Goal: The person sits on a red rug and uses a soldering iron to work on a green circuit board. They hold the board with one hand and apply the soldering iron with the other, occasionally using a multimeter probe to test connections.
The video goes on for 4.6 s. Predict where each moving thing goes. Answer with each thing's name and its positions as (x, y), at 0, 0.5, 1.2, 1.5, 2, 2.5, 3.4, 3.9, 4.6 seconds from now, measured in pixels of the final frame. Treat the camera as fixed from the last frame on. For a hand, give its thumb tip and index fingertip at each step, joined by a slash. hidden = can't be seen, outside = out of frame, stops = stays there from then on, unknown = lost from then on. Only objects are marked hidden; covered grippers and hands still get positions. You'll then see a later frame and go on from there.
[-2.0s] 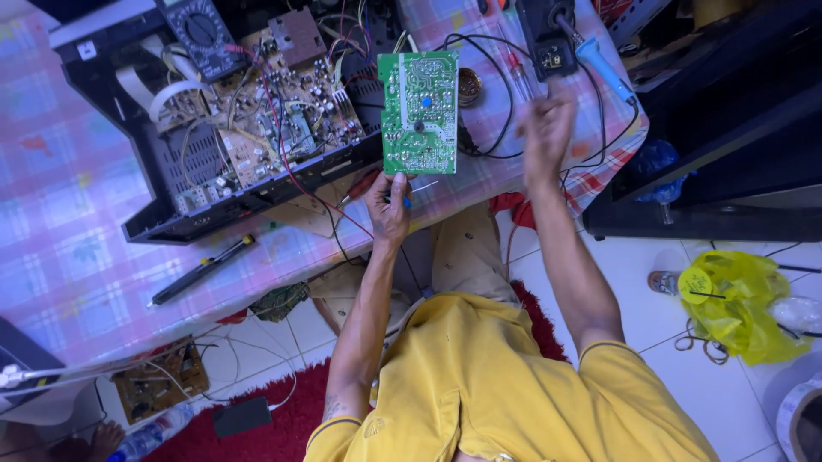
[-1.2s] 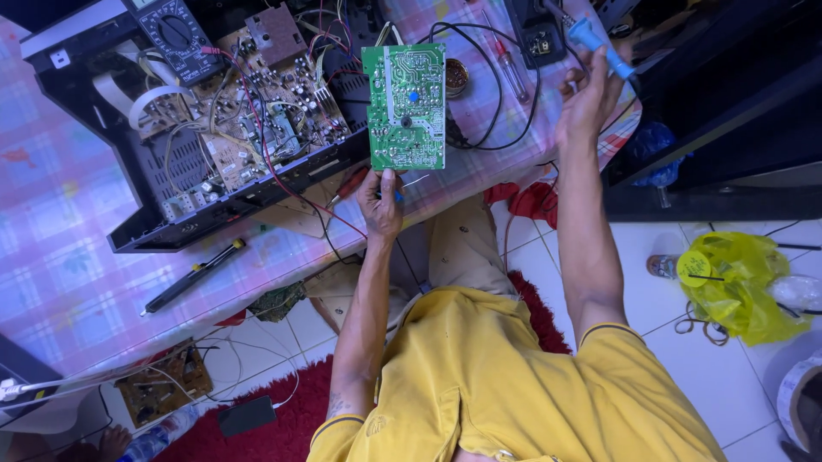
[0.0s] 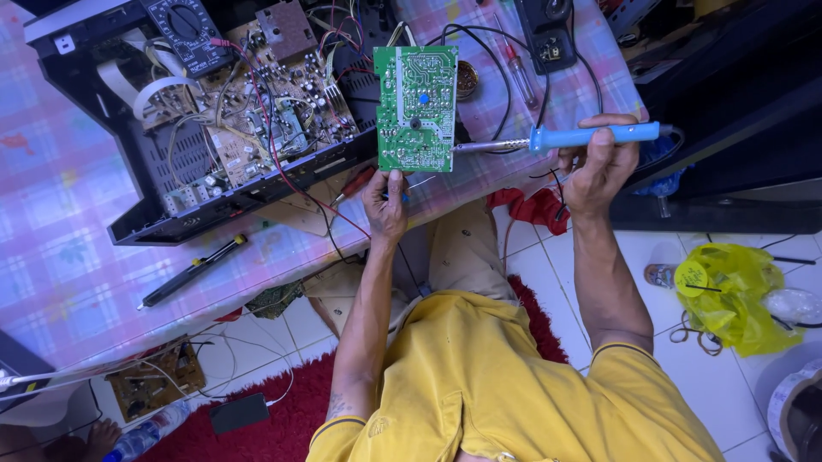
blue soldering iron: (555, 139) (537, 88) (503, 95) (514, 98) (547, 79) (568, 139) (528, 138) (504, 186) (540, 169)
blue and yellow solder spool: (405, 198) hidden hidden hidden hidden (388, 195) stops
right hand: (605, 131)/(581, 126) (572, 52)/(556, 63) (509, 80)/(501, 73) (526, 78)/(518, 76) (590, 58)/(569, 49) (621, 132)/(603, 129) (568, 132)/(556, 126) (517, 214)/(521, 194) (577, 195)/(582, 174)

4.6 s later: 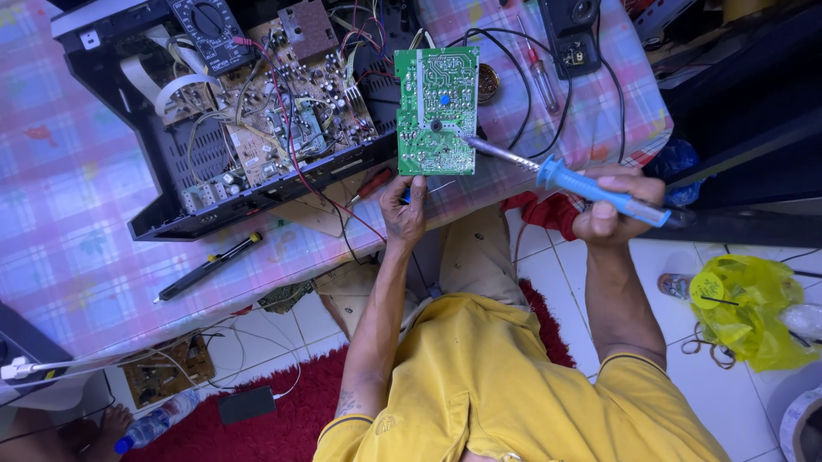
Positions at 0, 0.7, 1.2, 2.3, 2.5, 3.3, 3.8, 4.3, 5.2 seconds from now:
blue soldering iron: (565, 178) (619, 161) (623, 159) (688, 55) (663, 47) (613, 47) (607, 55) stops
blue and yellow solder spool: (406, 196) (408, 195) (408, 195) (428, 199) (430, 200) (441, 197) (427, 200) (421, 198) (430, 202)
left hand: (419, 177)/(426, 192) (421, 180)/(427, 185) (421, 180)/(426, 188) (422, 178)/(425, 189) (426, 181)/(428, 184) (463, 193)/(452, 183) (440, 200)/(435, 192) (434, 195)/(434, 187) (438, 197)/(439, 192)
right hand: (603, 206)/(609, 184) (669, 175)/(656, 162) (673, 173)/(657, 162) (701, 84)/(705, 61) (675, 64)/(679, 46) (617, 64)/(624, 42) (585, 77)/(593, 75) (492, 165)/(501, 144) (506, 153)/(508, 145)

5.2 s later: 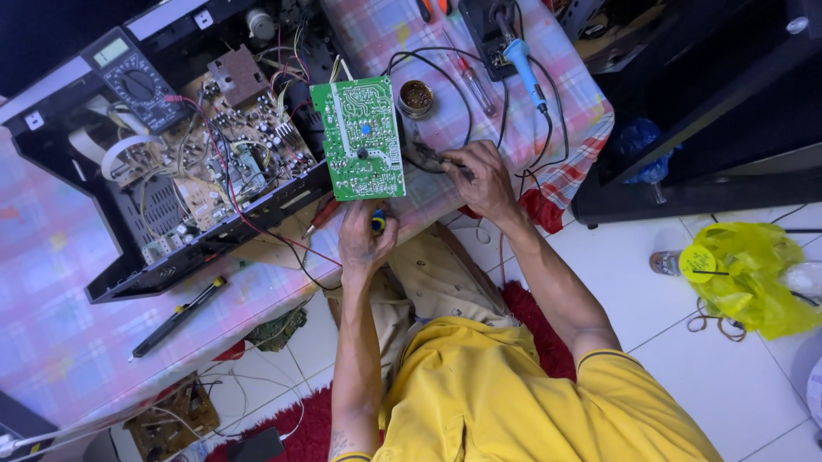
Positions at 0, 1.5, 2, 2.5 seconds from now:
green circuit board: (360, 139) (363, 136) (375, 128) (369, 127)
black power cord with plug: (469, 126) (464, 147) (467, 135) (470, 124)
left hand: (385, 217)/(384, 212) (391, 218)/(390, 203) (393, 209)/(387, 197) (394, 198)/(381, 196)
right hand: (444, 164)/(444, 157) (449, 53)/(448, 35) unknown

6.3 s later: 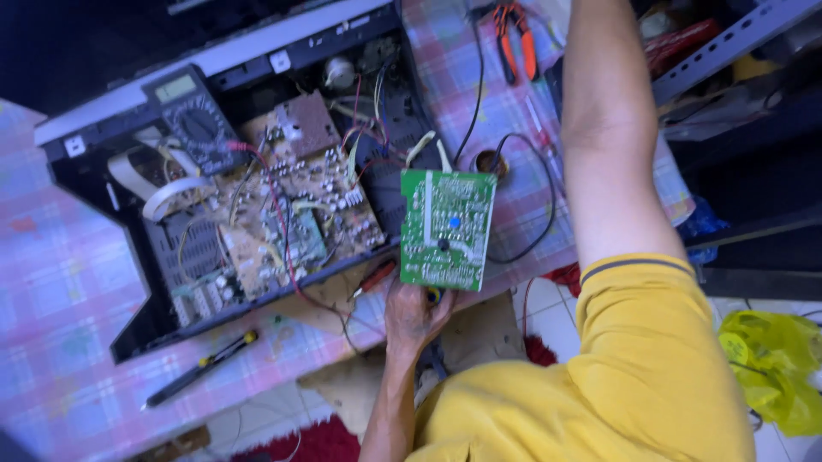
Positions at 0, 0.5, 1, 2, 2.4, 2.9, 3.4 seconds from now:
blue and yellow solder spool: (433, 296) (435, 282) (420, 298) (414, 284) stops
red and black multimeter probes: hidden hidden hidden (396, 372) (424, 403) stops
left hand: (450, 283)/(436, 274) (451, 276)/(433, 270) (424, 298)/(428, 293) (408, 374)/(397, 357) (417, 396)/(419, 386) (383, 411)/(403, 397) (368, 398)/(392, 392)

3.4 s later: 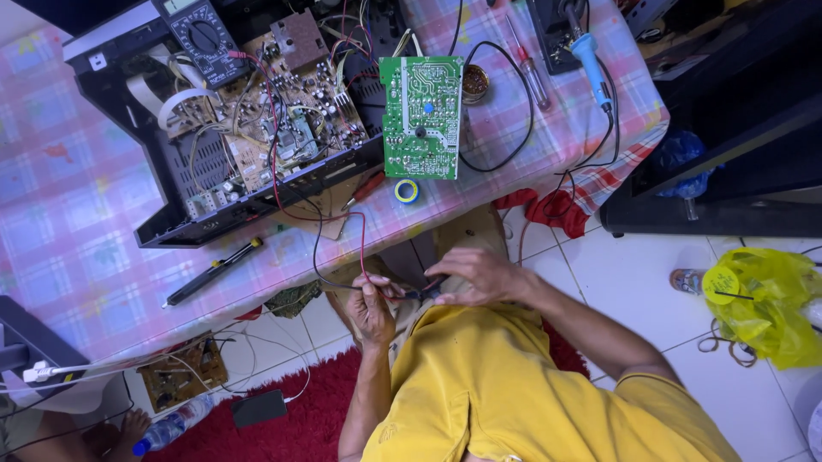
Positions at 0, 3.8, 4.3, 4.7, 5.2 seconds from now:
red and black multimeter probes: (414, 294) (386, 271) (386, 279) (390, 270) (400, 286)
left hand: (364, 284)/(387, 283) (367, 269)/(385, 267) (374, 273)/(389, 272) (386, 269)/(397, 268) (379, 279)/(393, 275)

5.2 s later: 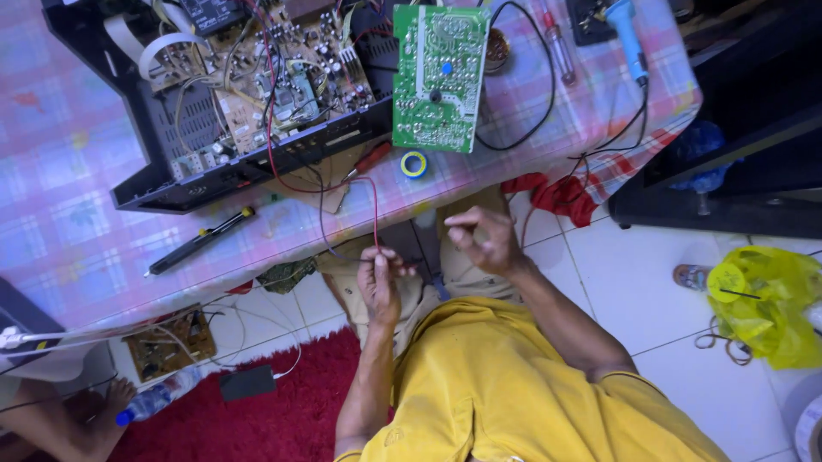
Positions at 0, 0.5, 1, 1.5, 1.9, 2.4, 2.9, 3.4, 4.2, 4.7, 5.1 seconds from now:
red and black multimeter probes: (401, 266) (400, 257) (440, 234) (558, 174) (527, 136) (522, 119) (512, 117) (512, 116) (515, 108) (519, 125) (519, 125)
small electronic component: hidden hidden hidden hidden (290, 212) (339, 175) (355, 175) (359, 174) (369, 179) (451, 187) (455, 191)
left hand: (379, 257)/(394, 254) (378, 250)/(392, 246) (298, 234)/(291, 221) (286, 208)/(283, 203) (292, 210)/(293, 205) (336, 180)/(332, 175) (355, 182)/(347, 176) (357, 180)/(355, 172) (369, 184)/(366, 182) (443, 193)/(442, 188) (451, 194)/(450, 186)
right hand: (452, 230)/(450, 216) (410, 263)/(402, 249) (431, 236)/(430, 227) (469, 214)/(487, 195) (465, 199)/(476, 172) (466, 183)/(479, 160) (464, 213)/(472, 158) (500, 219)/(476, 156) (472, 167)/(481, 148) (469, 194)/(472, 180) (462, 196)/(457, 184)

